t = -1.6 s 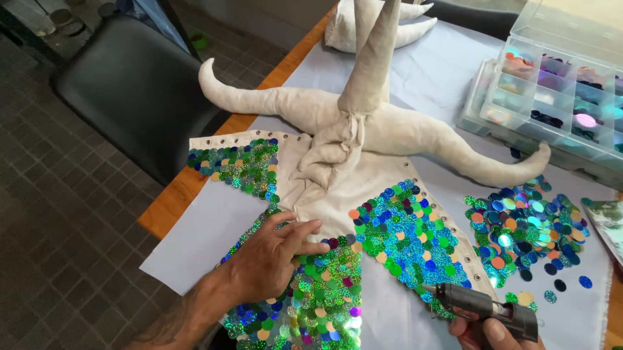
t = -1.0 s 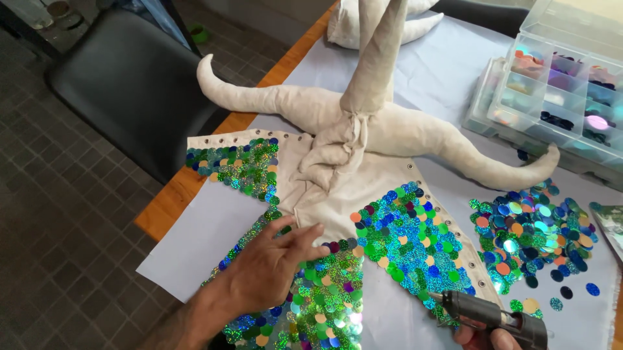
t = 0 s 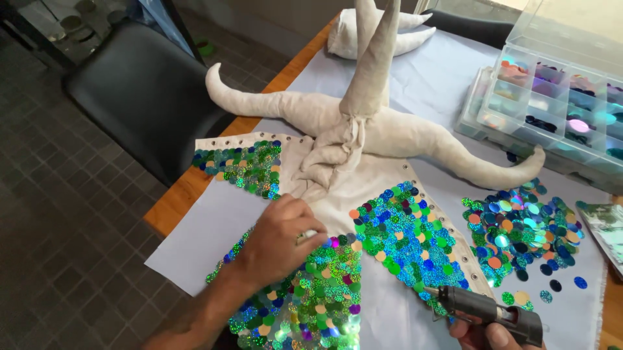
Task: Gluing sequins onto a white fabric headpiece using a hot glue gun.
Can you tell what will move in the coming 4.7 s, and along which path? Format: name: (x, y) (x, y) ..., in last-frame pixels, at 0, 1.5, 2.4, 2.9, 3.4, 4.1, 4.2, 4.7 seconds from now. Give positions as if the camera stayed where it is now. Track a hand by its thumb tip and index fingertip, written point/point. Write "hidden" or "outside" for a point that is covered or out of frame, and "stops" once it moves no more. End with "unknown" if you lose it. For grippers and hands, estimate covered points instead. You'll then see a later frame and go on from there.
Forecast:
black hot glue gun: (493, 312) (547, 334) (543, 330) (563, 344) outside outside outside outside
left hand: (324, 242)/(320, 234) (110, 234)/(100, 229) (342, 245)/(341, 244) outside (107, 236)/(99, 213) (482, 255)/(494, 253) (490, 262)/(498, 260) (479, 298)/(469, 277)
right hand: (494, 323)/(477, 304) outside/(520, 321) (523, 347)/(516, 320) outside/(525, 327) outside outside outside outside

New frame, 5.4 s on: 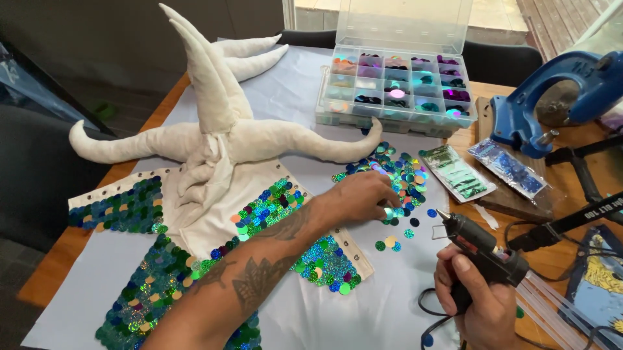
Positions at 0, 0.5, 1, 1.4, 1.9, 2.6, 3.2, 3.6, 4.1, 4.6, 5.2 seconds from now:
black hot glue gun: (486, 251) (482, 250) (480, 251) (479, 250) (478, 249) (407, 260) (239, 240) (230, 244) (225, 243) (218, 241) (249, 243)
teal green sequin: hidden hidden hidden hidden (382, 191) (198, 214) (180, 260) (189, 255) (193, 255) (192, 253) hidden
left hand: (382, 218)/(394, 210) (383, 201)/(389, 195) (378, 202)/(380, 194) (376, 193)/(374, 194) (380, 194)/(382, 191) (193, 219)/(194, 209) (172, 262)/(177, 260) (180, 257)/(184, 254) (185, 258)/(185, 253) (184, 254)/(184, 252) (194, 252)/(195, 257)
right hand: (462, 259)/(444, 253) (462, 259)/(448, 245) (459, 261)/(441, 253) (458, 260)/(439, 254) (457, 259)/(440, 251) (398, 268)/(396, 258) (221, 251)/(233, 266) (219, 249)/(245, 273) (212, 251)/(245, 271) (206, 252)/(248, 272) (240, 243)/(264, 281)

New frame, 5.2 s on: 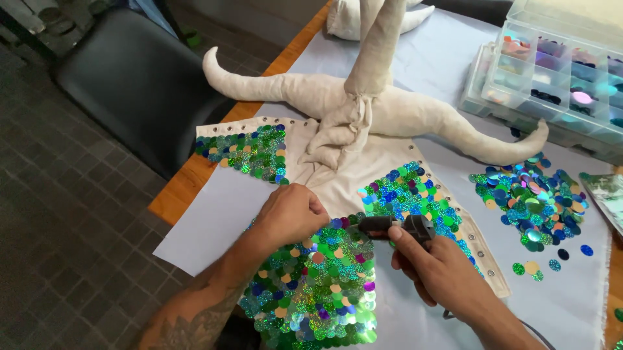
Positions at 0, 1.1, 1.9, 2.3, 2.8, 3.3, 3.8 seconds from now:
black hot glue gun: (399, 229) (470, 265) (488, 283) (498, 284) (502, 283) (523, 291) outside
left hand: (324, 217)/(319, 221) (304, 215)/(318, 205) (311, 238)/(332, 213) (285, 236)/(312, 204) (324, 249)/(321, 242) (331, 263)/(326, 252) (498, 258)/(496, 254)
right hand: (392, 227)/(407, 274) (471, 276)/(444, 266) (493, 298)/(466, 268) (500, 300)/(474, 272) (499, 300)/(469, 275) (526, 298)/(499, 269) outside

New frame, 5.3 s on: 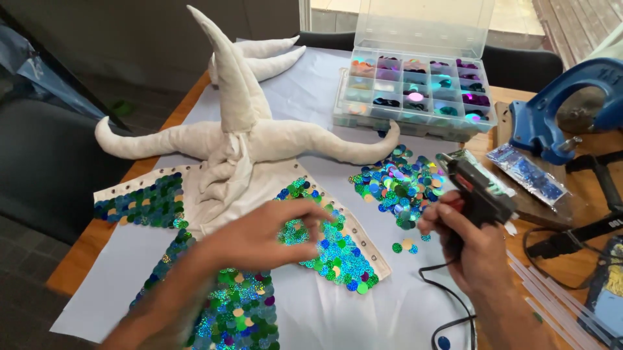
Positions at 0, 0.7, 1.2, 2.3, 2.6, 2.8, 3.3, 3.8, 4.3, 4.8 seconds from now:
black hot glue gun: (479, 194) (507, 198) (530, 205) (560, 221) (556, 220) (552, 220) (486, 208) (463, 231) (452, 238) (443, 246)
dark green sequin: hidden hidden hidden hidden hidden (405, 174) (428, 217) (409, 249) (404, 264) (369, 289)
left hand: (312, 253)/(332, 223) (370, 229)/(375, 216) (446, 230)/(447, 214) (397, 194)/(409, 179) (402, 187)/(403, 181) (403, 175)/(398, 178) (421, 220)/(419, 224) (409, 268)/(407, 242) (389, 315)/(391, 300) (372, 299)/(367, 281)
right hand: (445, 209)/(444, 202) (482, 214)/(474, 208) (508, 223)/(494, 213) (529, 250)/(518, 234) (526, 250)/(514, 234) (522, 248)/(509, 231) (439, 219)/(453, 202) (421, 252)/(430, 230) (414, 265)/(426, 244) unknown

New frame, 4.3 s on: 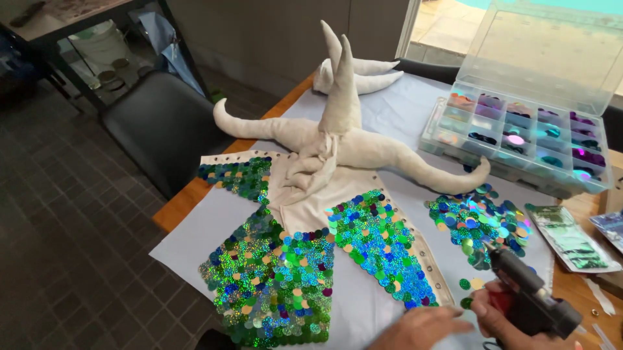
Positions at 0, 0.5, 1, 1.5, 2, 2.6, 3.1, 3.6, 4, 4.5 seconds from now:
black hot glue gun: (531, 292) (516, 298) (503, 303) (411, 255) (353, 237) (342, 239) stops
dark green sequin: (466, 303) (435, 313) (272, 217) (294, 214) (297, 206) (290, 211) (272, 224) hidden hidden hidden
left hand: (448, 348)/(454, 332) (436, 324)/(433, 305) (268, 218)/(265, 213) (290, 216)/(288, 212) (293, 209)/(294, 209) (286, 213)/(286, 213) (285, 228)/(280, 224) (285, 223)/(283, 218) (279, 224)/(277, 221) (291, 232)/(290, 221)

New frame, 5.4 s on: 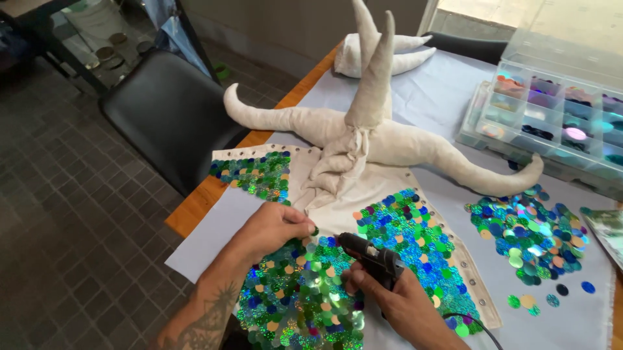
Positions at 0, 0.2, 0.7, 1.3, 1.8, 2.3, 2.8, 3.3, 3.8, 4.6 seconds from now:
black hot glue gun: (372, 259) (364, 255) (351, 248) (351, 248) (352, 249) (352, 249) (351, 246) (362, 246) (362, 252) (412, 268)
left hand: (311, 228)/(311, 231) (315, 225)/(315, 226) (315, 224)/(316, 226) (314, 224)/(314, 225) (315, 225)/(316, 225) (313, 224)/(315, 224) (313, 223)/(314, 223) (311, 228)/(313, 230) (313, 234)/(311, 237) (275, 239)/(275, 236)
right hand: (358, 274)/(353, 267) (352, 268)/(342, 249) (338, 257)/(331, 241) (337, 259)/(339, 255) (335, 258)/(335, 247) (335, 258)/(337, 245) (337, 256)/(331, 246) (349, 257)/(339, 248) (350, 263)/(338, 248) (395, 285)/(396, 268)

